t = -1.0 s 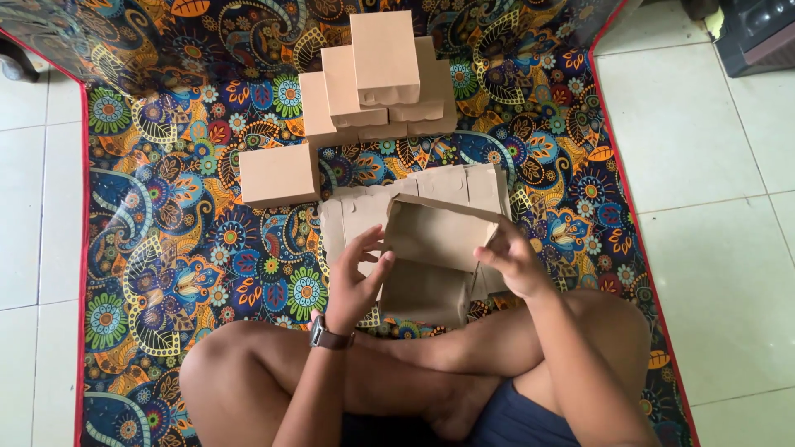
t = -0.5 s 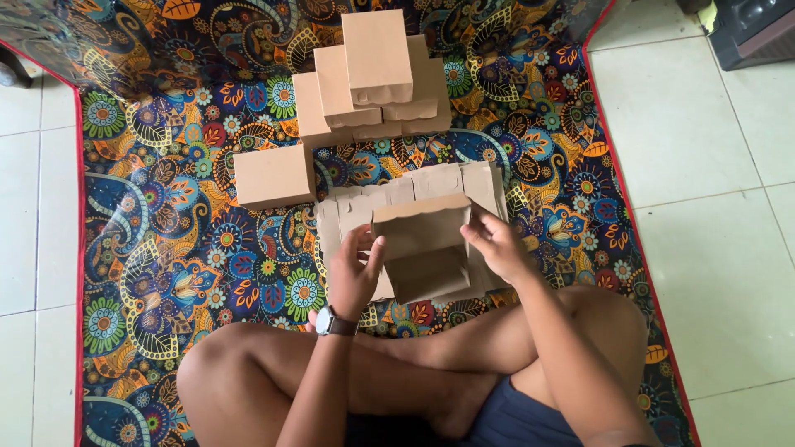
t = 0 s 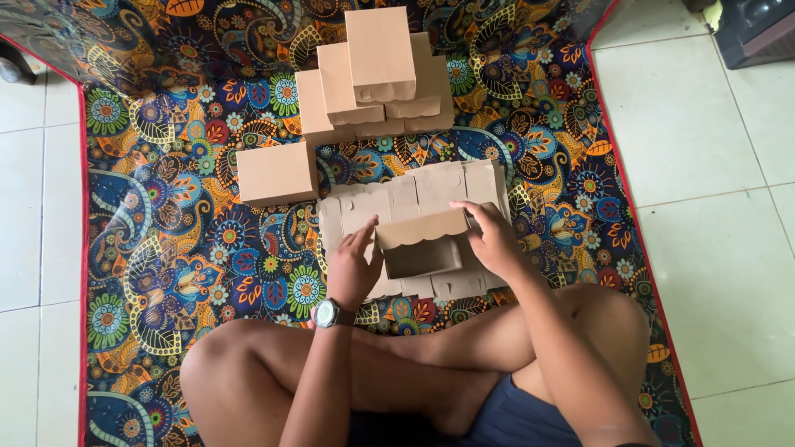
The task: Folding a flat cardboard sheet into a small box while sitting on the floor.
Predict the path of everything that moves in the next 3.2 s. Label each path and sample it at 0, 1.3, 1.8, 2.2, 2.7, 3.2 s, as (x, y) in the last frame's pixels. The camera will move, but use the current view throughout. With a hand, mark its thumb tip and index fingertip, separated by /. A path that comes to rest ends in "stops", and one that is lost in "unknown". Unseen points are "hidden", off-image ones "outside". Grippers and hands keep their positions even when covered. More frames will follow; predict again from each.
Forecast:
left hand: (373, 248)/(375, 216) (363, 288)/(382, 252) (395, 281)/(389, 256) (397, 280)/(392, 253) (416, 276)/(401, 230) (415, 278)/(404, 235)
right hand: (470, 230)/(457, 201) (451, 281)/(447, 255) (447, 272)/(450, 257) (445, 272)/(473, 236) (451, 250)/(455, 233) (449, 250)/(453, 243)

